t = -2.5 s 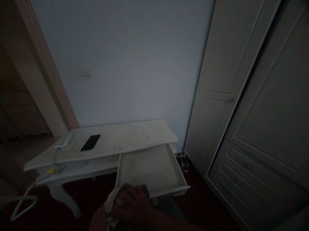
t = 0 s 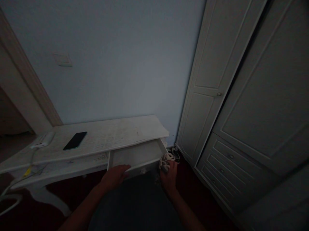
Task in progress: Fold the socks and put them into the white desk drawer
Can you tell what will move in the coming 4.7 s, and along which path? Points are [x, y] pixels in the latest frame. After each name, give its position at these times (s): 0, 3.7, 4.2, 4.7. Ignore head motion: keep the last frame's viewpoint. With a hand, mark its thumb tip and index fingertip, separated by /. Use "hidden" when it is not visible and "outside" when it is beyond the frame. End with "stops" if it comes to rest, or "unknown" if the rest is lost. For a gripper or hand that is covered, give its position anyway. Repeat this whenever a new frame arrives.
brown and cream patterned cloth: [165, 164] [103, 160] [99, 169] [99, 162]
white desk drawer: [137, 157] [139, 167] stops
left hand: [125, 175]/[130, 167] [107, 161]/[104, 161] [107, 167]/[107, 173] [106, 162]/[106, 167]
right hand: [163, 169]/[165, 163] [133, 195]/[136, 188] stops

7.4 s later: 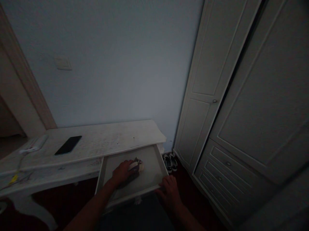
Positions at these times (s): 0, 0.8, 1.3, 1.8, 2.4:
brown and cream patterned cloth: [134, 169] [126, 165] [120, 165] [135, 159] [151, 152]
left hand: [133, 170]/[133, 162] [125, 164]/[124, 161] [119, 162]/[115, 161] unknown

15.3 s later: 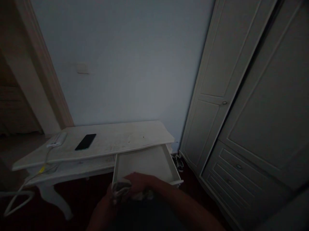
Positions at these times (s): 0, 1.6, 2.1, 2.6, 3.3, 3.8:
brown and cream patterned cloth: [123, 191] [151, 166] [143, 164] [136, 158] [131, 170] [133, 166]
white desk drawer: [145, 169] [148, 174] stops
left hand: [121, 199]/[118, 187] [144, 160]/[144, 163] unknown
right hand: [124, 200]/[118, 190] [159, 162]/[158, 158] [162, 155]/[155, 159] [159, 155]/[160, 153] [138, 155]/[141, 154] [132, 145]/[136, 145]

